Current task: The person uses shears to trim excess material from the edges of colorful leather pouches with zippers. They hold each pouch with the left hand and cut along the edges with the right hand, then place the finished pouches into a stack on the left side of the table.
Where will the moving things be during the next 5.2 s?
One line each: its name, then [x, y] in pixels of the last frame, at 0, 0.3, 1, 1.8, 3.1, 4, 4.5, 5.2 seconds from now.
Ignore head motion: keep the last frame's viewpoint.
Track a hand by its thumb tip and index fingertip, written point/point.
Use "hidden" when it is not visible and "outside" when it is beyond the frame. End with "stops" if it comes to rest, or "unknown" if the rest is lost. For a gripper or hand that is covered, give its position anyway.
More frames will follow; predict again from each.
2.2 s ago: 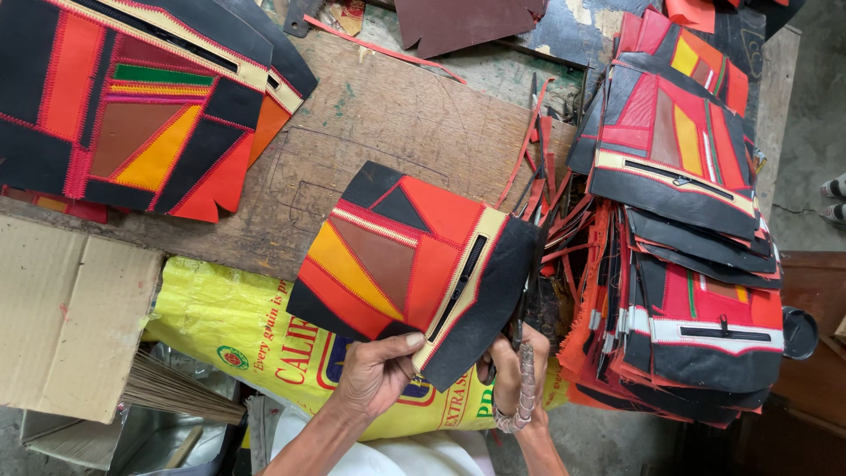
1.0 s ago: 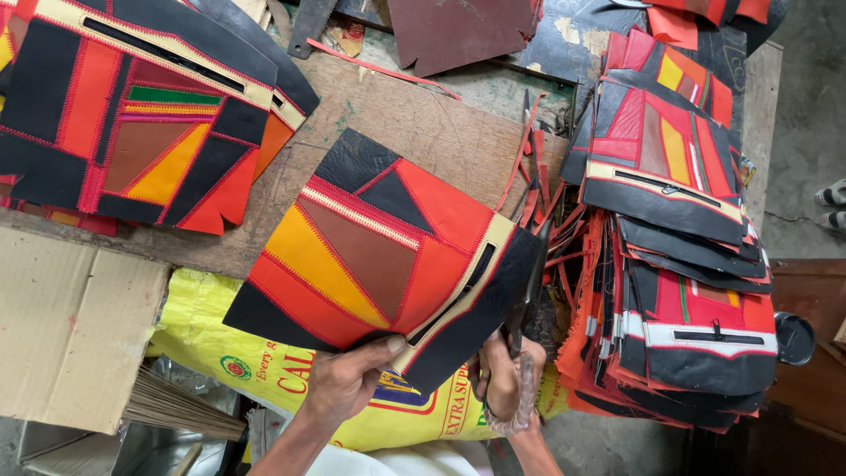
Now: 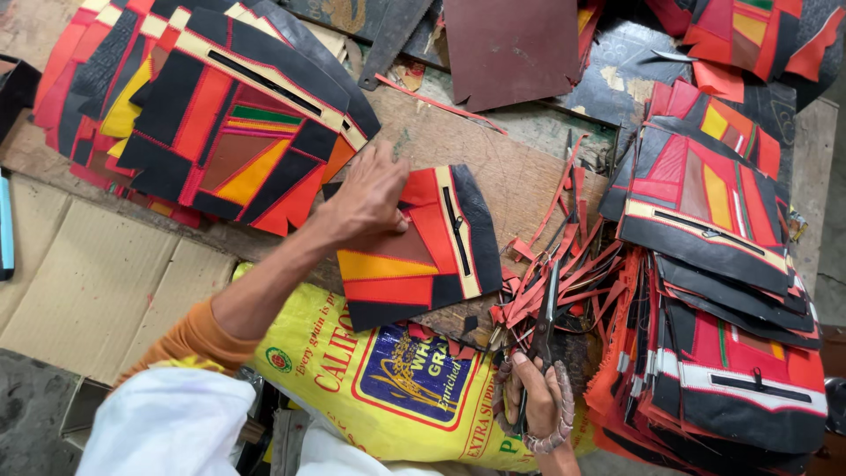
patchwork leather pouch panel with zipper: [414, 245] [460, 151] [463, 209] [477, 204] [478, 200] [483, 202] [488, 206] [492, 205]
large shears with wrapped handles: [545, 341] [549, 326] [551, 266] [513, 356] [517, 339] [526, 338] [530, 340] [531, 344]
left hand: [402, 226]/[398, 174] [402, 187]/[408, 150] [455, 242]/[460, 219] [478, 239]/[488, 224] [501, 249]/[505, 234] [510, 268]/[507, 270] [514, 267]/[501, 273] [515, 265]/[506, 252]
right hand: [520, 355]/[517, 379] [506, 352]/[495, 366] [498, 294]/[503, 294] [491, 377]/[477, 376] [491, 348]/[484, 368] [502, 348]/[494, 361] [506, 359]/[500, 367] [510, 368]/[502, 373]

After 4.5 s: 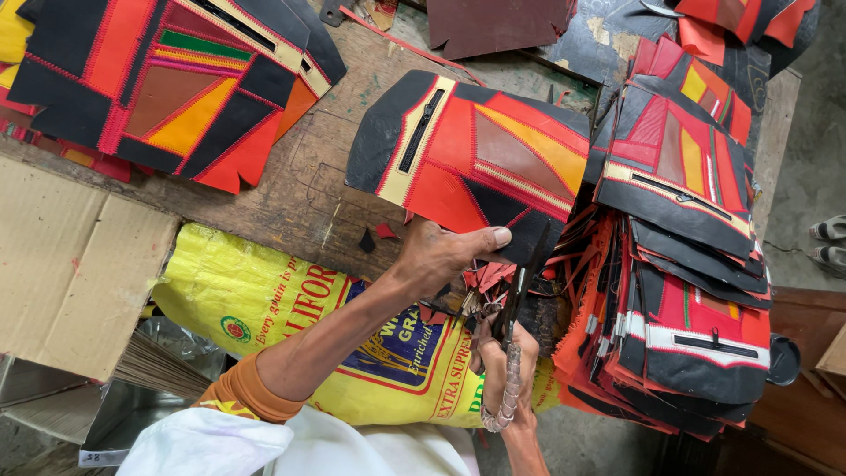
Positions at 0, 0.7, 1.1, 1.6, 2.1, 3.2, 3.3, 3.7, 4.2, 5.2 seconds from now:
patchwork leather pouch panel with zipper: [473, 163] [478, 162] [477, 160] [478, 167] [482, 170] [475, 169] [476, 165] [466, 165] [435, 145] [435, 145]
large shears with wrapped handles: [512, 311] [512, 314] [512, 313] [513, 315] [513, 320] [505, 334] [506, 334] [496, 336] [470, 311] [494, 321]
left hand: [500, 233]/[486, 240] [502, 231]/[492, 217] [500, 234]/[490, 223] [502, 241]/[488, 238] [500, 241]/[492, 222] [496, 228]/[490, 212] [496, 229]/[484, 220] [481, 228]/[482, 199] [485, 437]/[438, 311] [386, 190]/[347, 147]
right hand: [486, 331]/[479, 338] [489, 340]/[481, 345] [488, 342]/[481, 347] [488, 332]/[482, 342] [495, 345]/[486, 351] [486, 355]/[480, 374] [486, 354]/[480, 375] [477, 352]/[473, 387] [442, 345]/[444, 334] [476, 340]/[484, 374]

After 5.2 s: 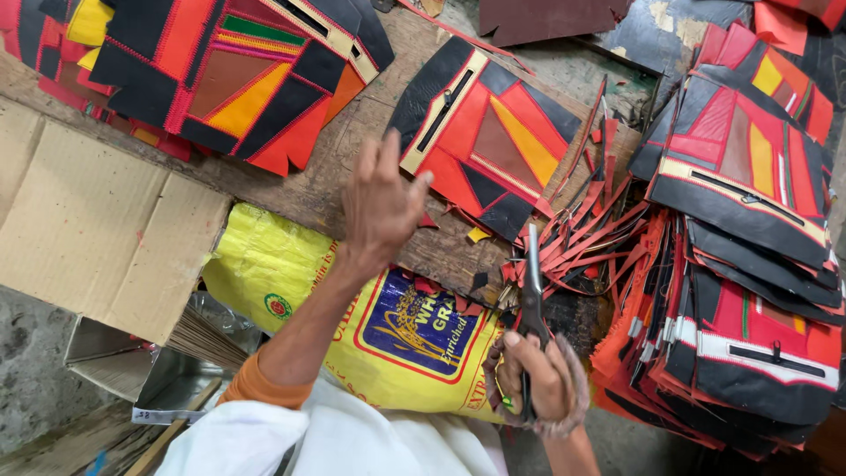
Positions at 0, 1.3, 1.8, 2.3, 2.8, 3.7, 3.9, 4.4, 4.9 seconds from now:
patchwork leather pouch panel with zipper: [486, 135] [534, 140] [515, 161] [503, 120] [507, 125] [508, 129] stops
large shears with wrapped handles: [533, 317] [525, 321] [508, 331] [499, 329] [486, 300] stops
left hand: [430, 178]/[395, 133] [463, 153]/[468, 142] [459, 222]/[475, 158] [465, 203]/[479, 131] [472, 219]/[493, 138] [477, 213]/[499, 143] [480, 210]/[493, 149] [477, 215]/[491, 142] [474, 223]/[490, 152]
right hand: [512, 336]/[519, 370] [494, 344]/[489, 365] [477, 352]/[474, 380] [459, 359]/[467, 375] [459, 321]/[461, 334] [468, 303]/[464, 319] [467, 303]/[463, 319] [461, 311]/[464, 323] [472, 323]/[465, 330]

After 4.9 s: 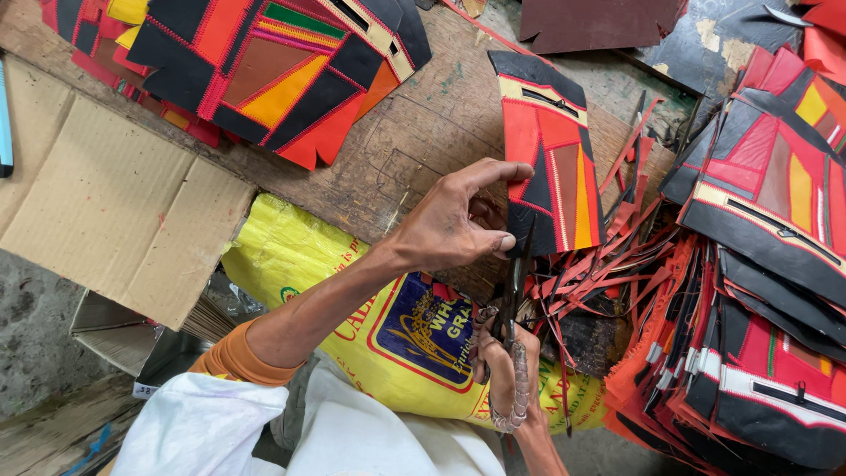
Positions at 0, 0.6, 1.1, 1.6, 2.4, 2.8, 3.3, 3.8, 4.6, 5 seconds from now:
patchwork leather pouch panel with zipper: [549, 156] [545, 167] [543, 173] [540, 174] [523, 174] [528, 178] [509, 168] [510, 165] [516, 172] [525, 180]
large shears with wrapped handles: [509, 315] [506, 314] [511, 314] [509, 312] [508, 316] [507, 322] [511, 315] [509, 318] [513, 320] [524, 323]
left hand: [505, 245]/[529, 173] [510, 244]/[503, 239] [509, 258]/[496, 255] [511, 253]/[501, 249] [503, 265]/[498, 258] [505, 271]/[499, 267] [509, 264]/[519, 253] [510, 269]/[514, 255] [512, 275]/[513, 271] [518, 281]/[524, 270]
right hand: [488, 340]/[481, 347] [483, 340]/[475, 346] [489, 340]/[482, 346] [489, 343]/[482, 350] [486, 344]/[481, 350] [484, 353]/[477, 361] [490, 343]/[483, 350] [489, 348]/[483, 358] [493, 349]/[486, 362] [505, 353]/[498, 361]

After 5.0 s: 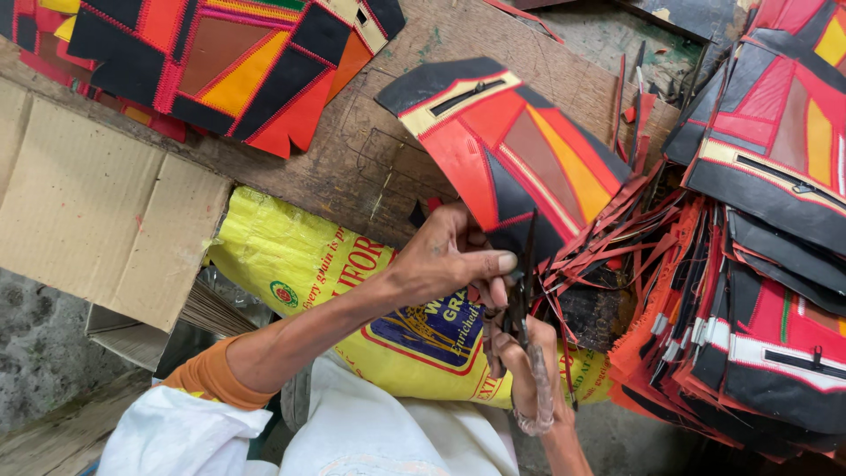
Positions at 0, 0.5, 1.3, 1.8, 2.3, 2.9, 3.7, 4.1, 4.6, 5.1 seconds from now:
patchwork leather pouch panel with zipper: [508, 153] [500, 155] [489, 152] [490, 153] [494, 151] [492, 142] [495, 147] [527, 130] stops
large shears with wrapped handles: [518, 304] [515, 301] [516, 302] [514, 299] [513, 298] [510, 327] [500, 331] [503, 330] [501, 317] [536, 315]
left hand: [505, 263]/[512, 250] [502, 259]/[509, 220] [505, 261]/[511, 229] [507, 262]/[512, 235] [504, 257]/[512, 215] [504, 243]/[509, 225] [500, 250]/[504, 235] [523, 365]/[500, 264] [511, 438]/[484, 323] [452, 132]/[414, 79]
right hand: [498, 336]/[493, 344] [493, 333]/[487, 346] [493, 333]/[485, 339] [496, 332]/[488, 339] [493, 336]/[489, 342] [490, 351]/[492, 380] [475, 343]/[465, 372] [478, 343]/[472, 367] [471, 343]/[470, 351] [515, 337]/[522, 377]

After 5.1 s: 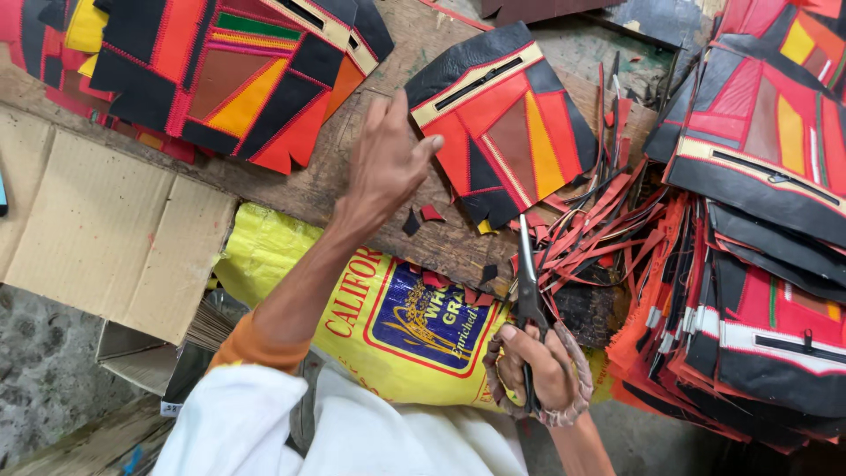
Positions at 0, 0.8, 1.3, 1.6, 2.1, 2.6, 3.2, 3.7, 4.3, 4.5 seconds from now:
patchwork leather pouch panel with zipper: [504, 123] [504, 123] [540, 79] [460, 135] [470, 169] [493, 169] [488, 124] [479, 128] stops
large shears with wrapped handles: [530, 307] [519, 293] [621, 247] [618, 205] [607, 210] [620, 212] [526, 313] [527, 287] [527, 280] [527, 280]
left hand: [441, 137]/[403, 91] [474, 161]/[463, 125] [420, 110]/[423, 54] [400, 145]/[415, 123] [408, 169]/[418, 145] [496, 227]/[504, 224] [501, 175]/[512, 163] [514, 193]/[515, 168] [517, 193]/[519, 174] [518, 194]/[520, 174]
right hand: [511, 328]/[520, 367] [506, 310]/[515, 344] [674, 260]/[578, 258] [567, 232]/[548, 247] [551, 238]/[551, 250] [552, 248]/[558, 254] [499, 342]/[487, 337] [498, 302]/[493, 313] [496, 297]/[494, 307] [495, 297]/[493, 306]

